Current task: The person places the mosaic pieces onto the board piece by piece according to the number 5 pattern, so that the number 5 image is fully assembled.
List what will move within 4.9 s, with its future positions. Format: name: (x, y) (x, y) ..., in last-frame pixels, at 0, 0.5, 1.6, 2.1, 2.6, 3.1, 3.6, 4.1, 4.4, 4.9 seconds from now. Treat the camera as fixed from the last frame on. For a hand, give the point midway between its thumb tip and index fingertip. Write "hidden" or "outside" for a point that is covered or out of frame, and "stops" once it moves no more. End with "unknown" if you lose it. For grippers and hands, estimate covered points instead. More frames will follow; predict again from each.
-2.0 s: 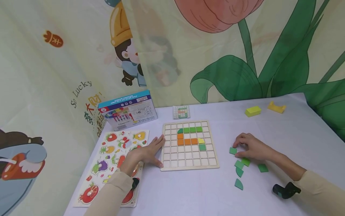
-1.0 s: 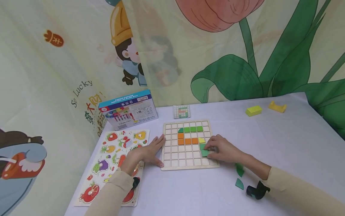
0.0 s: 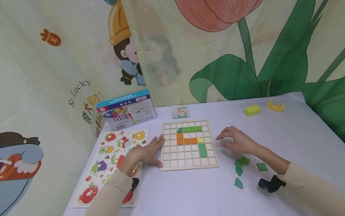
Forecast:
teal green quarter-circle tile: (239, 171) (239, 171) (235, 167) (232, 166) (206, 159) stops
teal green square tile: (239, 164) (239, 164) (239, 164) (239, 164) (239, 164) (239, 164) (239, 164) (239, 164) (232, 156) (229, 157)
right hand: (218, 145) (245, 157) (236, 169) (230, 168) (205, 162) (202, 162) (209, 159) (232, 153) (232, 157) (228, 157)

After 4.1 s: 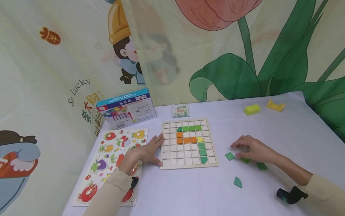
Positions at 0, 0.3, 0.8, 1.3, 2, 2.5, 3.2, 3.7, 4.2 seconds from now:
teal green square tile: (230, 156) (230, 156) (228, 156) (202, 156) (196, 160) stops
teal green square tile: (261, 166) (261, 166) (261, 166) (261, 166) (261, 166) (261, 166) (261, 165) (260, 164) (220, 152)
right hand: (232, 153) (232, 157) (228, 157) (203, 158) (197, 163) (219, 154) (261, 167) (260, 166) (220, 154)

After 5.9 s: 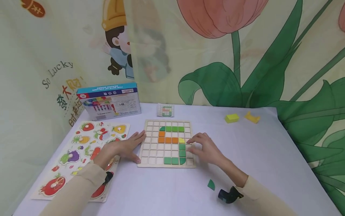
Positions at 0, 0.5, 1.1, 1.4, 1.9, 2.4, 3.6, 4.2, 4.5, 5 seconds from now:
lime green square tile: (222, 163) (222, 163) (220, 162) (220, 160) (205, 154) (174, 150) (160, 153) stops
right hand: (186, 148) (218, 156) (220, 164) (219, 163) (204, 155) (172, 152) (185, 152) (209, 181) (210, 187) (210, 185)

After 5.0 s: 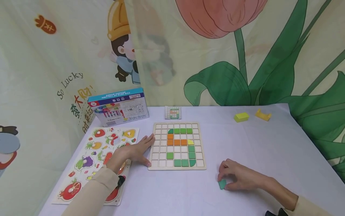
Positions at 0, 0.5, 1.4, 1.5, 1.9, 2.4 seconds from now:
teal green quarter-circle tile: (222, 184) (209, 163) (176, 158) (173, 160) (171, 162) (170, 162)
right hand: (221, 186) (206, 166) (173, 162) (170, 164) (167, 166) (171, 165)

